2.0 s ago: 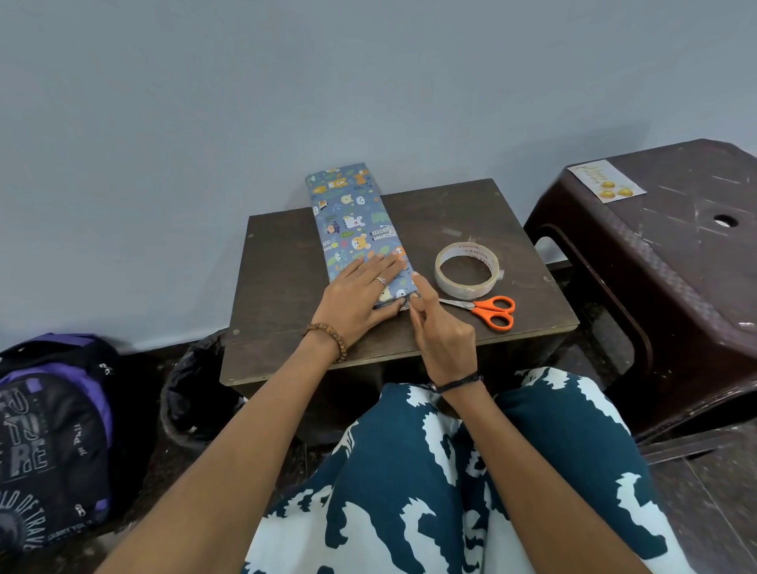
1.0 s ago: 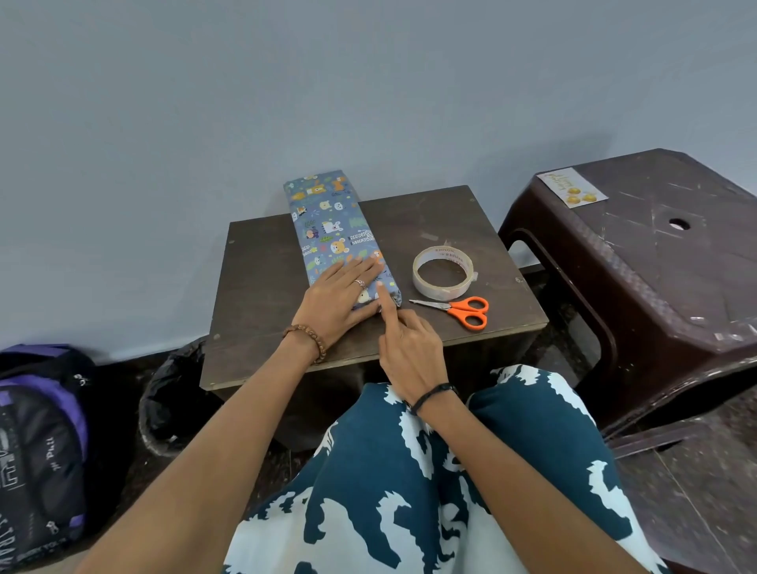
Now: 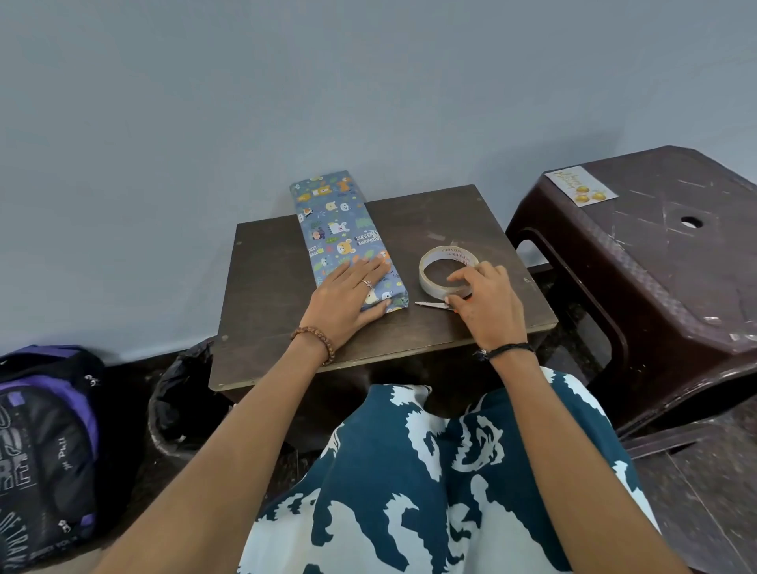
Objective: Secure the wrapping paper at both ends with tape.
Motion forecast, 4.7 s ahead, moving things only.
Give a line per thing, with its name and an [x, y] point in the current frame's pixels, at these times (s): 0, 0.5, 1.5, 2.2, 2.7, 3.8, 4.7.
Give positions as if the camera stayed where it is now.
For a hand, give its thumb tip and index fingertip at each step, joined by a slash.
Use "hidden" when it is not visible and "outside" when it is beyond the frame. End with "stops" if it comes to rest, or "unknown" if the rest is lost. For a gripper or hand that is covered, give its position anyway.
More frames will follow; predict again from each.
left hand: [387, 297]/[384, 258] [386, 296]/[384, 257] [386, 296]/[385, 258] [380, 298]/[379, 254] [342, 323]/[332, 281] [336, 319]/[328, 282] [332, 318]/[328, 283]
right hand: [450, 295]/[451, 280] [453, 289]/[453, 290] [448, 297]/[456, 299] [382, 309]/[386, 280] [381, 303]/[388, 273] [353, 314]/[356, 314] [344, 307]/[348, 311]

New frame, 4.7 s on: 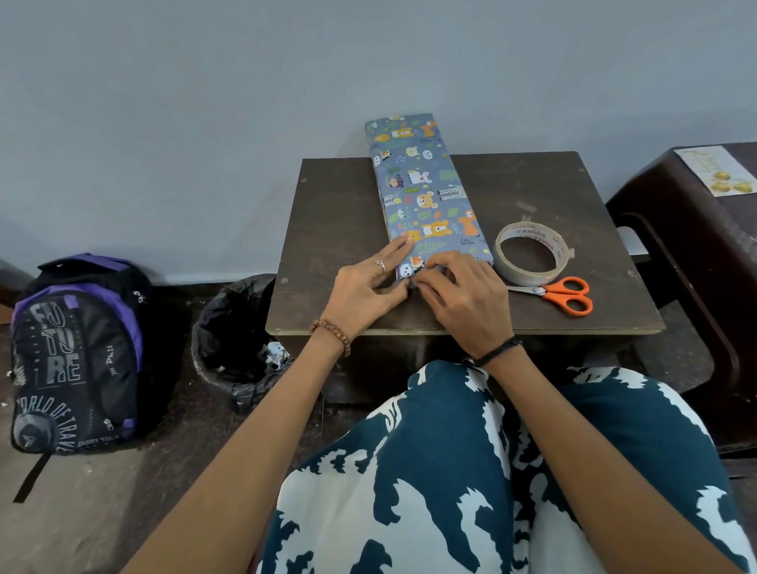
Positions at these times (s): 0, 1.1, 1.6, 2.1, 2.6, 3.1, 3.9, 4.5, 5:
box wrapped in blue animal-print paper: [422, 194] [424, 193] [424, 194] [425, 196] [433, 195] [432, 194] [431, 201] [431, 201] [438, 190]
roll of clear tape: [531, 253] [531, 253] [531, 253] [531, 253] [531, 253] [531, 253] [545, 242] [615, 225] [602, 229]
left hand: [401, 280]/[404, 241] [411, 280]/[412, 239] [407, 282]/[410, 242] [415, 276]/[414, 242] [467, 281]/[461, 213] [453, 266]/[460, 223] [533, 254]/[530, 254] [532, 216]/[529, 186] [449, 210]/[410, 185]
right hand: [421, 271]/[423, 276] [423, 268]/[421, 257] [426, 257]/[423, 258] [463, 241]/[453, 236] [546, 243]/[546, 226] [496, 255]/[485, 246] [570, 238]/[590, 238] [601, 216]/[605, 204] [488, 207]/[482, 215]

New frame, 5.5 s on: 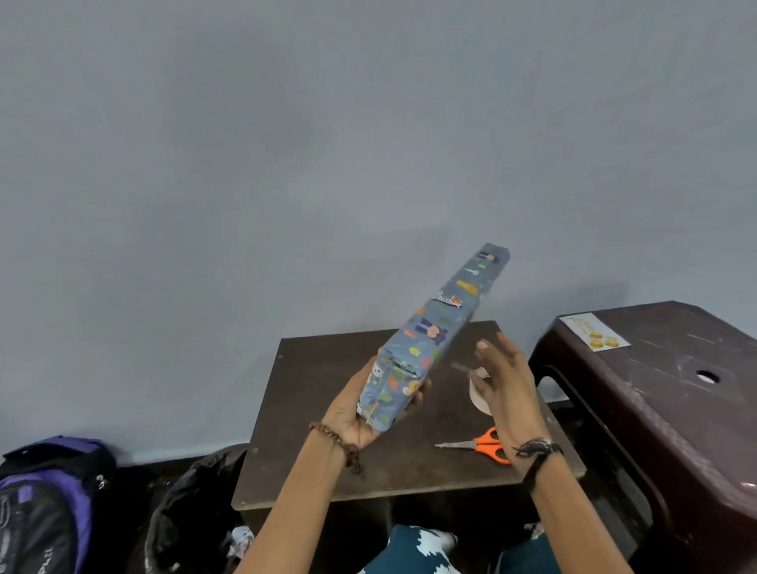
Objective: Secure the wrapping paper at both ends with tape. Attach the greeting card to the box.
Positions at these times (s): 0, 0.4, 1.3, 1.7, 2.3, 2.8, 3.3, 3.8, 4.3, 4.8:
box wrapped in blue animal-print paper: [435, 331] [467, 320] [379, 344] [434, 338] [418, 320] [366, 372] [372, 383] [366, 387] stops
white birthday card with gold balloons: [594, 331] [594, 331] [594, 331] [594, 331] [594, 331] [594, 331] [594, 331] [594, 331] [579, 324] [560, 324]
left hand: [415, 365]/[418, 365] [372, 343]/[416, 338] [317, 309]/[324, 305] [411, 271]/[405, 251] [415, 357]/[395, 349] [356, 388]/[349, 398] [364, 391]/[323, 412] [464, 359]/[464, 359] [560, 346]/[573, 336] [538, 347]/[538, 328]
right hand: [477, 344]/[487, 328] [512, 325]/[497, 317] [448, 331]/[471, 308] [450, 327]/[455, 325] [437, 347]/[429, 341] [402, 391]/[407, 399] [408, 389]/[413, 409] [470, 352]/[467, 362] [569, 332]/[594, 327] [573, 331]/[569, 325]

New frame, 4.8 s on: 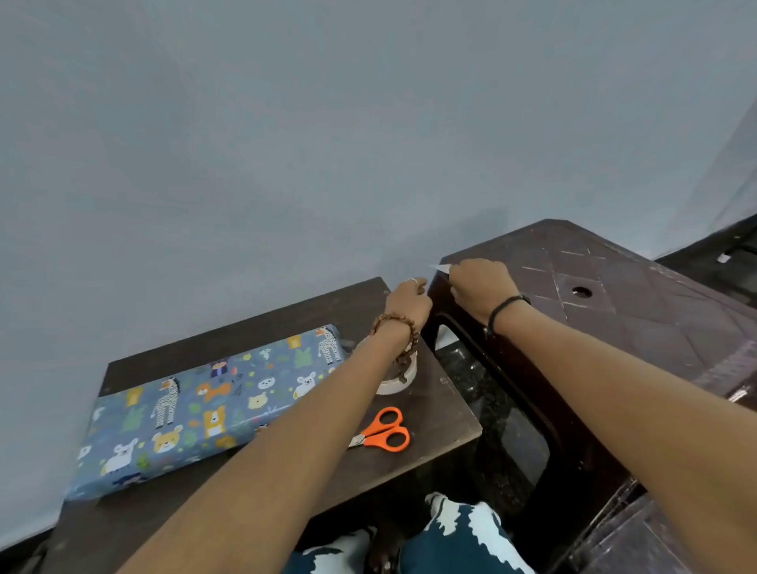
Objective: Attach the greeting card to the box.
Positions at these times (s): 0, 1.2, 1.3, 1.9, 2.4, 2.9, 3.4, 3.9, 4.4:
white birthday card with gold balloons: [442, 269] [221, 368] [217, 372] [226, 390] [229, 388] stops
left hand: [422, 301]/[421, 278] [205, 406]/[191, 360] [196, 407]/[189, 365] [232, 422]/[218, 379] [365, 372]/[368, 344] [399, 361]/[397, 367] [392, 361]/[395, 365] [334, 325]/[340, 323] [228, 385]/[171, 396]
right hand: [455, 274]/[452, 268] [262, 366]/[263, 361] [257, 371]/[264, 364] [250, 398]/[267, 362] [400, 328]/[400, 333] [379, 332]/[387, 338] [387, 324]/[403, 308] [352, 284]/[367, 268] [200, 363]/[199, 340]

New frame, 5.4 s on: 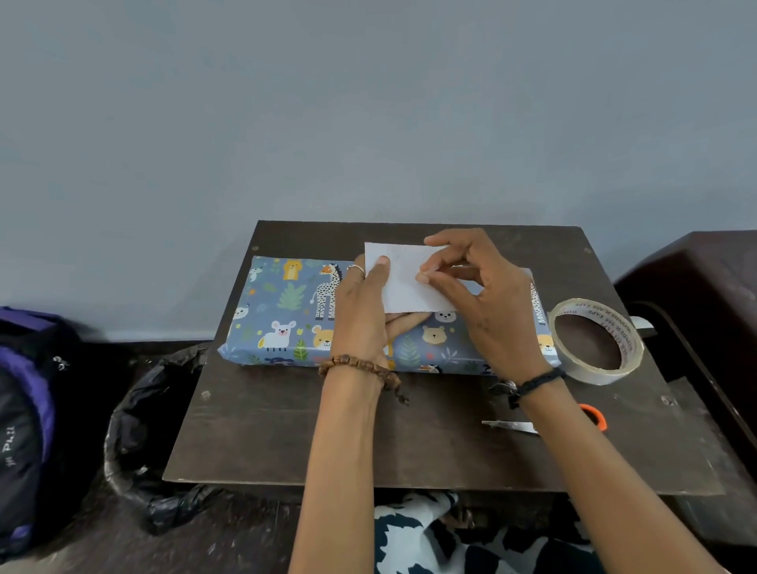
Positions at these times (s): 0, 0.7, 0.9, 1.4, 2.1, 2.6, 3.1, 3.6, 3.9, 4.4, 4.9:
white birthday card with gold balloons: [409, 278] [407, 277] [402, 275] [408, 274] [452, 246] [419, 277] [395, 294] [393, 294] [394, 293] [393, 300] [395, 299]
left hand: [384, 254]/[397, 249] [407, 269]/[397, 249] [403, 268]/[389, 250] [411, 266]/[398, 245] [425, 225]/[455, 222] [391, 263]/[377, 253] [371, 290]/[354, 279] [373, 294]/[358, 286] [372, 294]/[355, 285] [374, 291]/[362, 273] [370, 287]/[361, 273]
right hand: [423, 264]/[428, 238] [410, 279]/[436, 203] [410, 289]/[428, 213] [416, 268]/[450, 211] [486, 218]/[503, 192] [425, 272]/[452, 238] [405, 283]/[435, 250] [401, 285]/[427, 251] [406, 287]/[430, 243] [409, 292]/[425, 267] [410, 297]/[420, 281]

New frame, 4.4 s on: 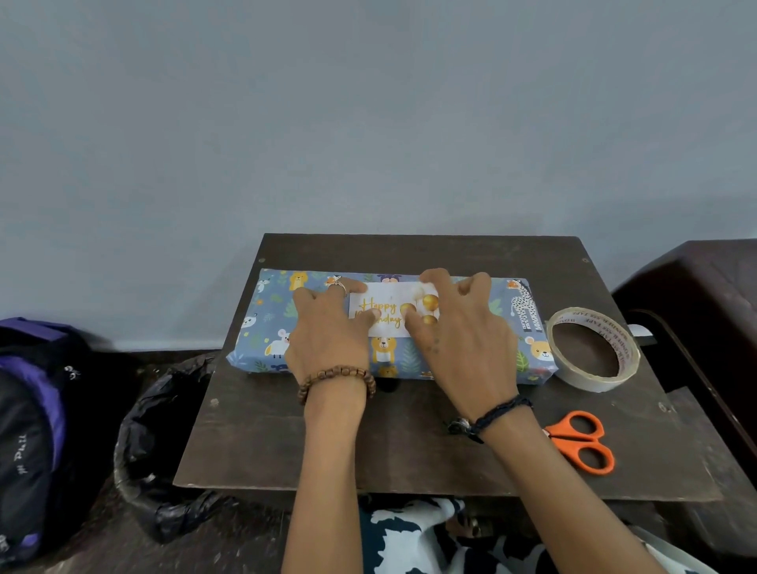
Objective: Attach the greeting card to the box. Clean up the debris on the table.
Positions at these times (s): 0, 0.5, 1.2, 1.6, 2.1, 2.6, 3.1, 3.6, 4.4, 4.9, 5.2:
roll of clear tape: [591, 349] [591, 349] [591, 349] [594, 350] [692, 299] outside stops
orange-handled scissors: [561, 438] [561, 438] [561, 438] [561, 438] [561, 438] [561, 438] [561, 438] [574, 424] outside outside outside
left hand: [375, 301]/[364, 283] [371, 297]/[363, 283] [444, 292]/[448, 269] [568, 328]/[537, 321] [667, 288]/[637, 253] outside [590, 392]/[594, 386] [542, 405]/[546, 404] outside [719, 365]/[751, 360] [354, 347]/[304, 318]
right hand: [409, 301]/[425, 277] [410, 306]/[420, 291] [460, 288]/[450, 281] [656, 343]/[663, 354] [745, 296]/[735, 310] outside [611, 408]/[613, 391] [589, 452]/[600, 420] outside outside [526, 329]/[550, 300]

